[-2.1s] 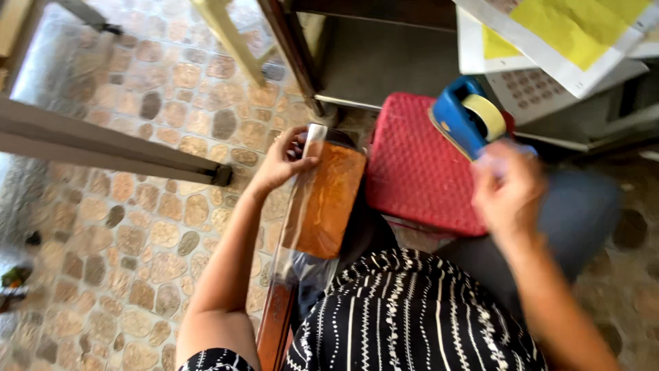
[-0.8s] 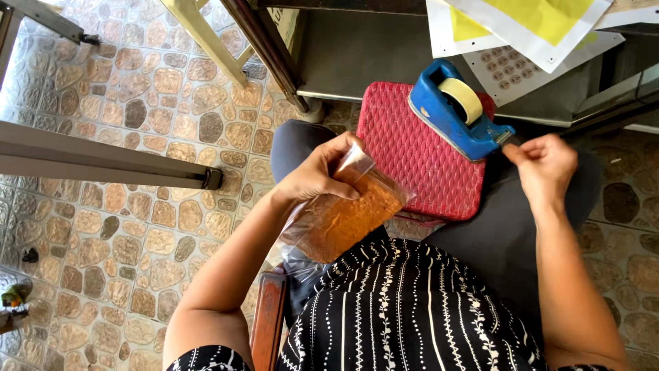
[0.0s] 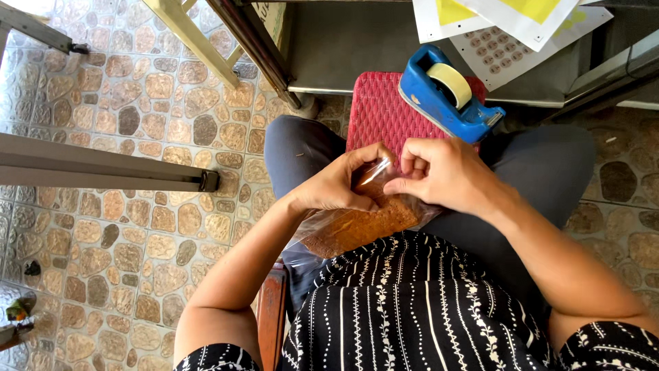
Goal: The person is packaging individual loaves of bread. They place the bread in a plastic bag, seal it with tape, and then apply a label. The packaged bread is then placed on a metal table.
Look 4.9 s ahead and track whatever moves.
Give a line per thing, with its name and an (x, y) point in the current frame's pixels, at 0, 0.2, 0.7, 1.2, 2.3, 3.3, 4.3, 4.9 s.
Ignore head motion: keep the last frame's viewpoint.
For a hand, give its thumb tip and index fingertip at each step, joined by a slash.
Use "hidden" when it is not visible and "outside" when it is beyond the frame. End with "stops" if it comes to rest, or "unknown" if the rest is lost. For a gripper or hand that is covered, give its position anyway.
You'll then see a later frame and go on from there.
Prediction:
bread loaf in clear plastic bag: (366, 216) (365, 215) (354, 205) (350, 160) (410, 157) (391, 146) (382, 137) (382, 139)
left hand: (381, 212)/(395, 175) (380, 218)/(395, 156) (362, 186)/(381, 139) (345, 98)/(334, 86) (405, 168)/(395, 123) (351, 106)/(350, 105) (363, 189)/(357, 190) (367, 188)/(360, 196)
right hand: (387, 186)/(408, 173) (387, 188)/(397, 163) (368, 183)/(356, 188) (351, 185)/(350, 156) (457, 139)/(478, 100) (444, 91)/(451, 81) (425, 175)/(423, 173) (423, 178)/(423, 175)

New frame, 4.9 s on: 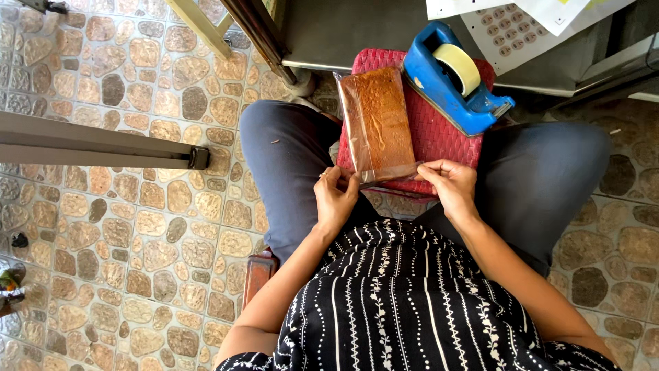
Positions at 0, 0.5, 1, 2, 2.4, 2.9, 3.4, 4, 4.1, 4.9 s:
bread loaf in clear plastic bag: (378, 124) (376, 126) (376, 126) (374, 124) (371, 126) (371, 123) (374, 124) (353, 141) stops
left hand: (359, 175)/(352, 183) (358, 175)/(351, 184) (355, 174)/(347, 187) (352, 176)/(341, 190) (357, 175)/(349, 185) (355, 175)/(347, 185) (374, 174)/(348, 166) (315, 180)/(331, 167) (343, 185)/(339, 177) (372, 201)/(351, 193)
right hand: (418, 167)/(420, 164) (456, 141)/(457, 145) (493, 95)/(497, 86) (531, 110)/(547, 113) (387, 167)/(400, 167) (372, 169)/(390, 163) (404, 151)/(423, 139) (365, 155)/(370, 164) (359, 161)/(366, 168) (509, 102)/(515, 93)

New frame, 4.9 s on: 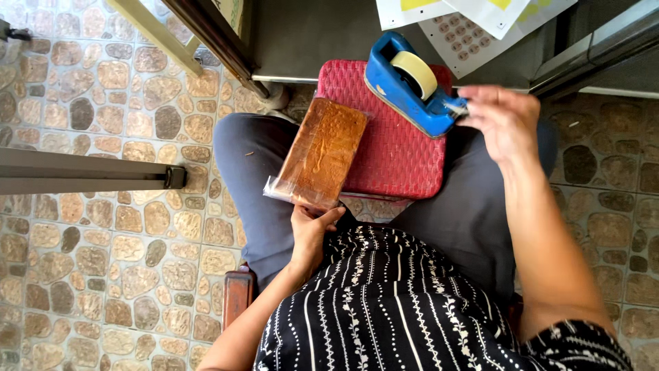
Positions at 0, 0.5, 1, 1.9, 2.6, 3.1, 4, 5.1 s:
bread loaf in clear plastic bag: (322, 153) (323, 153) (323, 151) (323, 150) (298, 171) (275, 209) (280, 206) (268, 199)
left hand: (346, 207)/(325, 200) (346, 209)/(324, 207) (349, 209)/(326, 204) (334, 196)/(322, 198) (295, 218)/(278, 209) (239, 253)/(227, 239) (219, 180)/(217, 199) (203, 167)/(193, 188)
right hand: (464, 103)/(468, 95) (460, 122)/(471, 116) (365, 188)/(372, 191) (341, 207)/(343, 192) (362, 132)/(362, 139) (317, 202)/(321, 191) (475, 83)/(473, 80) (464, 127)/(467, 125)

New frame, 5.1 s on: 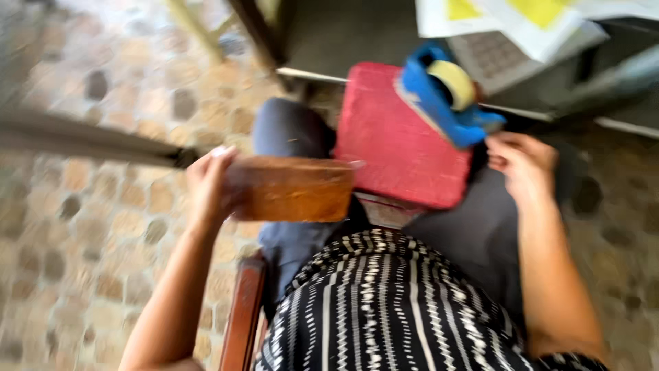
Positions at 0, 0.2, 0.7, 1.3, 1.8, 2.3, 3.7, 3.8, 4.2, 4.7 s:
bread loaf in clear plastic bag: (290, 190) (288, 189) (276, 205) (281, 207) (296, 208) (282, 187) (286, 190) (288, 190) (381, 207) (530, 238)
left hand: (230, 150)/(219, 169) (226, 143)/(217, 168) (237, 149)/(213, 180) (231, 162)/(233, 191) (264, 225)/(243, 173) (239, 172)/(230, 170) (232, 187)/(232, 184) (230, 185)/(234, 183) (395, 343)/(387, 313) (424, 218)/(410, 129)
right hand: (488, 144)/(490, 142) (518, 136)/(531, 134) (279, 177)/(300, 174) (243, 181)/(249, 157) (265, 190)/(274, 183) (346, 176)/(343, 170) (328, 140)/(326, 143) (337, 132)/(328, 149) (551, 37)/(444, 92) outside/(595, 128)

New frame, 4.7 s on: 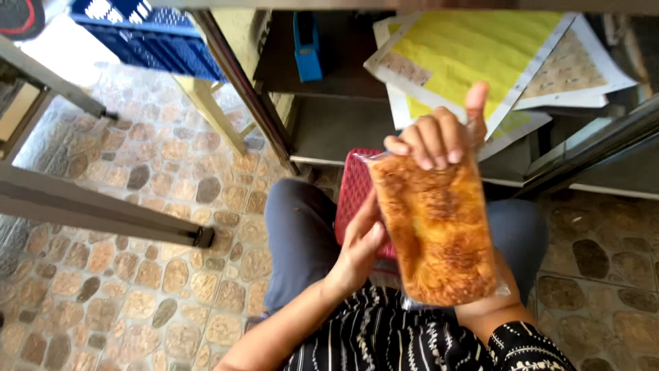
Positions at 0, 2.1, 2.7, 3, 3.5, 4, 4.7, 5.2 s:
bread loaf in clear plastic bag: (435, 227) outside outside stops
yellow label backing sheet: (472, 62) (472, 62) (462, 71) (436, 80) (410, 82) (392, 69) (402, 60) (404, 56)
small printed label sticker: hidden hidden hidden (377, 124) (379, 145) (393, 137) (406, 95) (406, 91)
left hand: (384, 234)/(373, 181) outside outside (384, 128)/(394, 145) (381, 154)/(380, 143) (407, 157)/(401, 132) (426, 145)/(423, 116) (427, 138)/(426, 108)
right hand: (493, 88)/(454, 162) (488, 150)/(487, 145) (484, 141)/(476, 108) (449, 180)/(422, 154) (397, 154)/(410, 129) (410, 135)/(416, 112) (426, 98)/(422, 74) (423, 92)/(417, 69)

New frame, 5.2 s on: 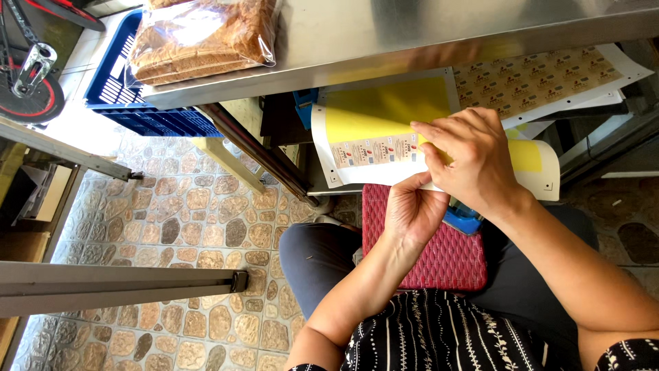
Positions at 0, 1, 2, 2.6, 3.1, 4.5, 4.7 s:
yellow label backing sheet: (399, 127) (371, 128) (377, 147) (374, 152) (371, 152) (428, 160) (469, 148)
small printed label sticker: (407, 148) (371, 152) (362, 166) (198, 14) (202, 21) (202, 14) (202, 14)
left hand: (436, 177)/(429, 145) (407, 171)/(405, 154) (341, 177)/(361, 156) (343, 202)/(364, 187) (344, 203)/(366, 186) (394, 225)/(404, 212) (406, 228)/(416, 207)
right hand: (424, 146)/(414, 128) (380, 146)/(378, 134) (365, 150)/(354, 142) (173, 1)/(178, 4) (184, 15)/(185, 16) (503, 186)/(511, 169) (550, 168)/(560, 159)

